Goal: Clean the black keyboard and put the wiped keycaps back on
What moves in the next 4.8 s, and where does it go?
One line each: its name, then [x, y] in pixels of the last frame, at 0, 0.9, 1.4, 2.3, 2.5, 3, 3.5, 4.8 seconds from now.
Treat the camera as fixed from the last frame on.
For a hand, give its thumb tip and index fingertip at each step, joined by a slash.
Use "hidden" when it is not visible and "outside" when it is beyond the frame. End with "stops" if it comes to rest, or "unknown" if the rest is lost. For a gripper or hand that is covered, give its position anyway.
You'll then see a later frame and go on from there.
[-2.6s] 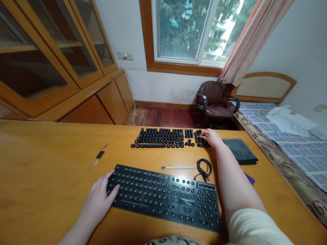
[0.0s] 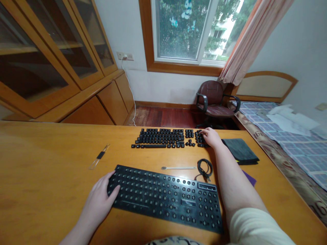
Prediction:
right hand: [204, 134]/[200, 133] [200, 132]/[199, 131] [202, 130]/[201, 129] [205, 130]/[202, 131] [204, 130]/[201, 130] [204, 131]/[201, 130] [206, 130]/[202, 132] [218, 137]/[213, 141]

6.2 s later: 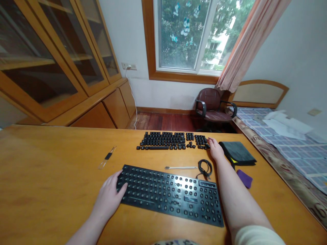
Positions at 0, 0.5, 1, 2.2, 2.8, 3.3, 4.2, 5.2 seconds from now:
thin white cleaning brush: [181, 167] [181, 167] [181, 167] [181, 167] [181, 167] [181, 167] [180, 171] [183, 196]
left hand: [125, 182]/[122, 172] [125, 182]/[122, 172] [125, 182]/[122, 172] [125, 182]/[122, 172] [125, 182]/[122, 172] [125, 182]/[122, 172] [126, 182]/[123, 171] [110, 213]/[110, 196]
right hand: [210, 140]/[208, 139] [208, 144]/[209, 142] [208, 143]/[209, 142] [206, 146]/[205, 145] [203, 146]/[202, 146] [208, 142]/[207, 140] [189, 169]/[188, 169] [195, 200]/[187, 195]

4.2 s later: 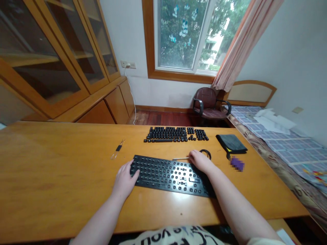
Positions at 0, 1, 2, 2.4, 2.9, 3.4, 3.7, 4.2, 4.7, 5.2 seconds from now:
black keyboard without keycaps: [172, 176] [172, 176] [172, 176] [178, 180] [179, 181] [177, 179] [177, 179] [178, 180] [178, 179] [173, 173]
thin white cleaning brush: [184, 159] [188, 176] [136, 171] [156, 165] [144, 159] [159, 164] [145, 164] [156, 173] [151, 165] [151, 174]
left hand: [137, 169]/[133, 160] [127, 192]/[125, 180] [128, 194]/[125, 188] [127, 196]/[124, 191] [127, 195]/[124, 194] [127, 196]/[124, 194] [127, 195]/[124, 194] [127, 195]/[123, 195] stops
right hand: [191, 157]/[190, 157] [198, 179]/[191, 177] [141, 173]/[137, 171] [158, 165]/[156, 165] [148, 162]/[144, 160] [163, 166]/[160, 166] [149, 166]/[145, 165] [159, 176]/[157, 176] [155, 170]/[152, 168] [156, 176]/[152, 176]

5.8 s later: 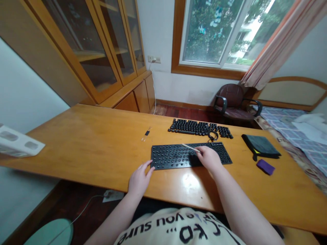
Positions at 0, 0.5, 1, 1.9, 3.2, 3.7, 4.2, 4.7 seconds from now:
black keyboard without keycaps: [190, 155] [187, 156] [190, 165] [189, 178] stops
thin white cleaning brush: [192, 148] [213, 142] [218, 151] [216, 157] [199, 151] stops
coiled black keyboard cable: [213, 136] [213, 136] [213, 136] [219, 158] [217, 161] stops
left hand: [152, 168]/[152, 162] [153, 168]/[153, 164] [153, 168]/[151, 170] [162, 180]/[165, 168] [160, 181]/[163, 169] stops
right hand: [198, 151]/[195, 149] [216, 144]/[214, 143] [222, 154]/[219, 154] [220, 163]/[220, 160] [211, 135]/[209, 133] stops

